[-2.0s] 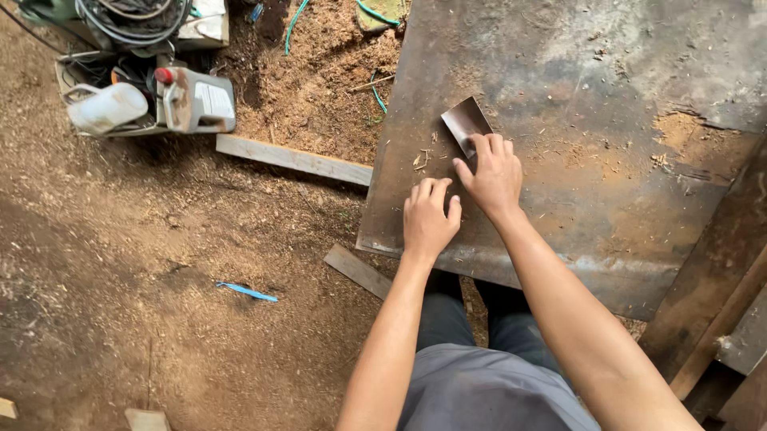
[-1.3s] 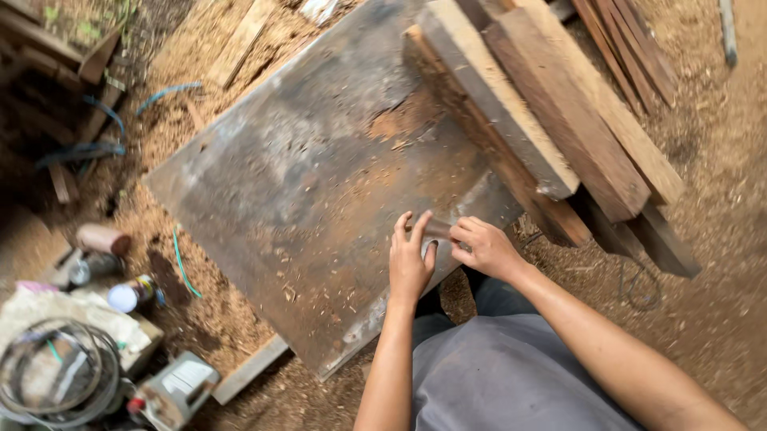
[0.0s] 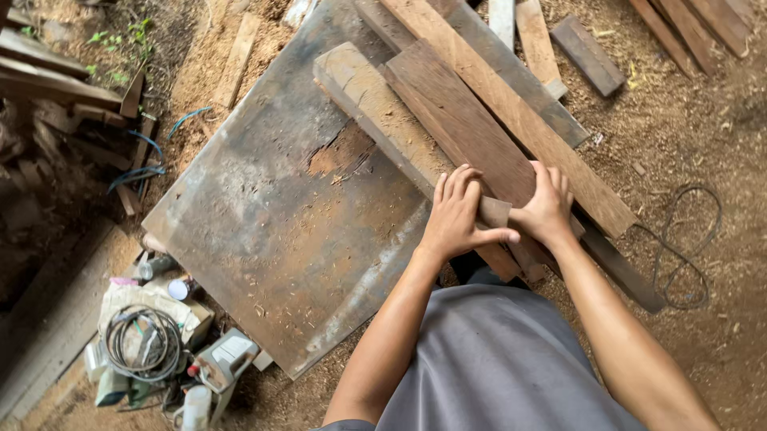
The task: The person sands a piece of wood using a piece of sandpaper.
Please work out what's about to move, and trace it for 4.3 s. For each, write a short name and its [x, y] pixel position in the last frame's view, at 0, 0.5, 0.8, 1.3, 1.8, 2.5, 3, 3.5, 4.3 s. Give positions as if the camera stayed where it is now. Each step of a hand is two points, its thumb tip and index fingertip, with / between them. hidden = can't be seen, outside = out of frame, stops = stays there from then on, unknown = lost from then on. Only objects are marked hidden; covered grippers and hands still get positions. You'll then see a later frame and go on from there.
dark brown piece of sandpaper: [493, 212] [447, 293] [388, 342] [357, 311] [337, 297] [325, 286] [308, 304] [321, 286] [317, 289]
short reddish-brown wooden plank: [477, 139] [446, 264] [361, 322] [330, 315] [316, 303] [320, 293] stops
left hand: [515, 240]/[478, 189] [431, 280]/[432, 265] [375, 326]/[374, 319] [345, 310]/[342, 301] [338, 304]/[323, 291] [336, 318]/[299, 292] [317, 319]/[301, 297] stops
right hand: [498, 209]/[535, 160] [496, 321]/[504, 253] [430, 341]/[418, 280] [396, 297]/[379, 269] [377, 269]/[345, 254] [336, 305]/[332, 293] [308, 316]/[308, 307] [322, 296]/[318, 288] [321, 296]/[319, 288]

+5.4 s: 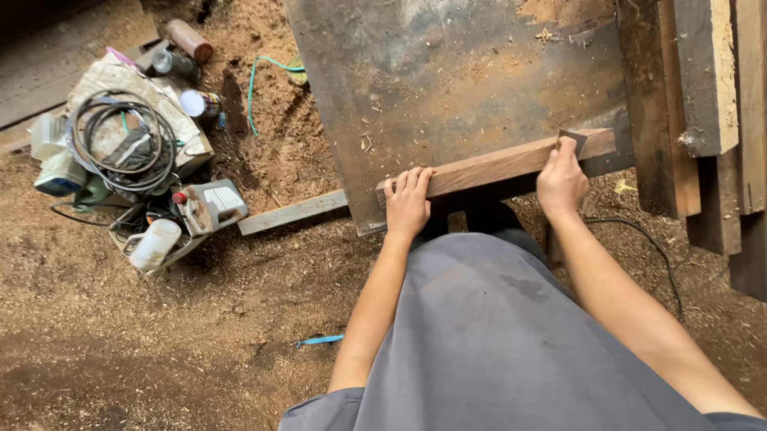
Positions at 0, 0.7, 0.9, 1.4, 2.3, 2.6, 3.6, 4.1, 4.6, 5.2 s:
dark brown piece of sandpaper: [572, 144] [421, 179] [488, 158] [512, 149] [608, 122] [680, 120] [699, 101] [671, 115] [526, 144] [503, 165]
short reddish-brown wooden plank: [497, 165] [512, 165] [509, 164] [485, 164] [488, 152] [545, 150] [598, 140] [619, 134] [628, 129] [625, 135]
left hand: [424, 200]/[429, 169] [420, 203]/[408, 174] [419, 202]/[406, 172] [421, 204]/[412, 162] [523, 164]/[529, 134] [565, 162]/[575, 132] [503, 181]/[511, 125] [484, 185]/[498, 141] [482, 181]/[487, 147] [476, 186]/[482, 149]
right hand: [549, 147]/[551, 142] [423, 195]/[421, 181] [476, 170]/[479, 158] [505, 163]/[512, 147] [593, 146]/[597, 125] [664, 145]/[670, 121] [669, 120]/[670, 119] [647, 121]/[645, 111] [523, 162]/[517, 151] [518, 197]/[502, 136]

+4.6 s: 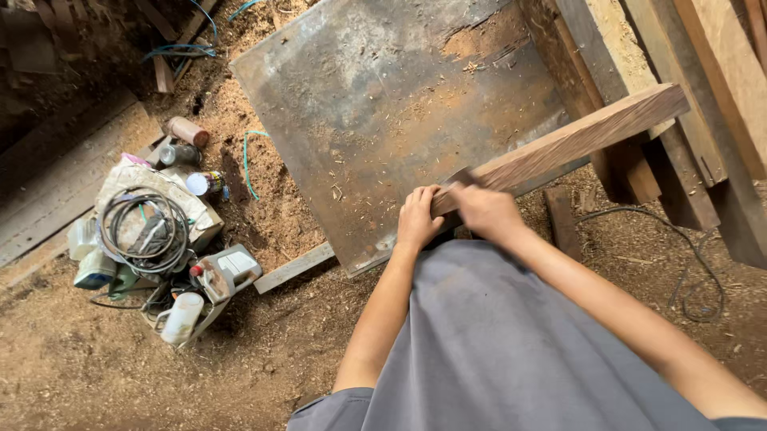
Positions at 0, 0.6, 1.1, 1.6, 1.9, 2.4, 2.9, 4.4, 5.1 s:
dark brown piece of sandpaper: [463, 182] [450, 202] [459, 193] [474, 181] [486, 173] [503, 174] [551, 160] [542, 146] [485, 180]
short reddish-brown wooden plank: [554, 150] [555, 154] [556, 154] [556, 156] [556, 150] [543, 157] [535, 158] [518, 154] [531, 149]
left hand: [441, 218]/[437, 188] [438, 223]/[435, 190] [438, 223]/[439, 191] [440, 224]/[439, 189] [445, 219]/[446, 181] [469, 208]/[471, 169] [507, 192]/[503, 157] [494, 185]/[488, 149] [453, 213]/[423, 183]
right hand: [464, 198]/[457, 190] [471, 228]/[442, 178] [465, 231]/[444, 172] [475, 210]/[468, 153] [480, 203]/[481, 142] [506, 203]/[488, 146] [556, 197]/[533, 132] [556, 172]/[517, 122] [498, 202]/[466, 157]

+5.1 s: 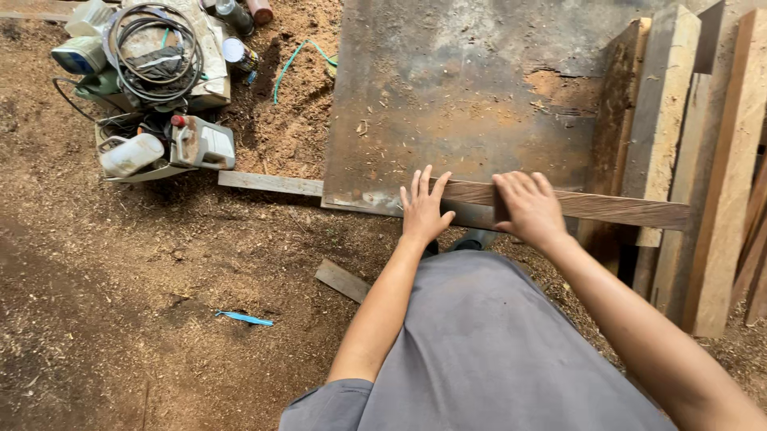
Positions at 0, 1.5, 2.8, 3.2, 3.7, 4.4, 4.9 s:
dark brown piece of sandpaper: [501, 204] [545, 207] [572, 211] [593, 216] [606, 203] [638, 201] [594, 212]
left hand: [452, 216]/[448, 173] [471, 227]/[480, 178] [485, 215]/[513, 188] [484, 215]/[512, 189] [483, 216]/[512, 190] [487, 216]/[517, 189] [542, 239]/[568, 199]
right hand: [498, 229]/[499, 174] [531, 228]/[547, 191] [549, 235]/[576, 205] [577, 230]/[607, 193] [575, 223]/[583, 195] [597, 223]/[609, 200] [593, 246]/[596, 219]

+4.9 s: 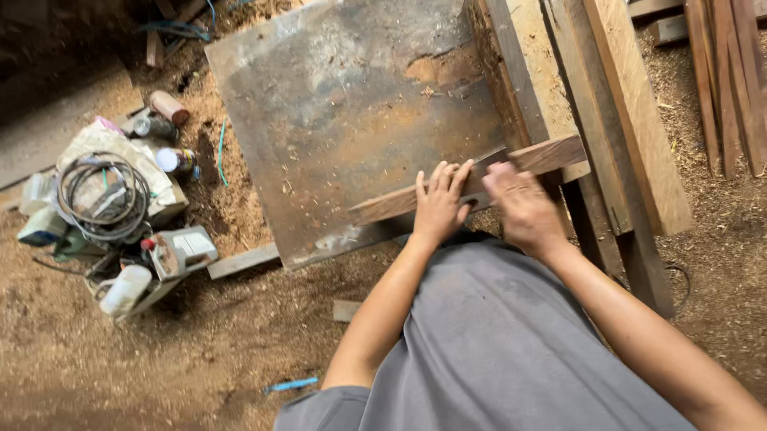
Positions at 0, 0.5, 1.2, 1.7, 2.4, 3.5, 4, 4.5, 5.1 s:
dark brown piece of sandpaper: [489, 166] [498, 165] [520, 156] [522, 168] [500, 176] [455, 179] [435, 181] [425, 184] [395, 190]
short reddish-brown wooden plank: [470, 181] [473, 175] [478, 181] [475, 185] [476, 183] [484, 168] [485, 165] [478, 166] [468, 163]
left hand: [470, 206]/[468, 162] [473, 192]/[470, 154] [481, 200]/[469, 161] [478, 204]/[468, 163] [468, 206]/[456, 160] [390, 213]/[384, 182] [385, 215]/[373, 187] [377, 218]/[363, 192] [370, 217]/[355, 196]
right hand: [503, 198]/[493, 172] [524, 198]/[501, 174] [529, 191]/[520, 169] [539, 190]/[535, 172] [500, 202]/[489, 153] [459, 196]/[448, 155] [438, 197]/[428, 159] [430, 198]/[418, 161] [400, 203]/[386, 168]

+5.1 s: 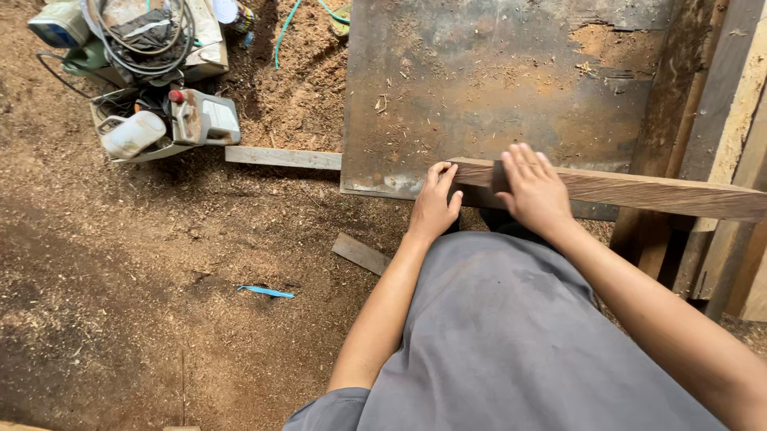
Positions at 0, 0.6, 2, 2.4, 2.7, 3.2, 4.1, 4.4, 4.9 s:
dark brown piece of sandpaper: [500, 177] [590, 205] [629, 184] [637, 179] [714, 176] [611, 188] [630, 179] [596, 185] [633, 171]
short reddish-brown wooden plank: [605, 188] [591, 195] [598, 173] [592, 180] [598, 181] [595, 176] [588, 177] [589, 174] [594, 178]
left hand: [460, 194]/[454, 165] [523, 221]/[526, 166] [550, 206]/[585, 146] [547, 211]/[583, 153] [555, 219]/[584, 157] [539, 221]/[566, 170] [531, 228]/[556, 170] stops
right hand: [496, 193]/[503, 151] [578, 222]/[604, 177] [598, 201]/[600, 196] [626, 185]/[634, 188] [690, 169]/[688, 180] [606, 188]/[600, 189] [619, 196]/[617, 190] [591, 211]/[589, 202] [630, 188]/[624, 178]

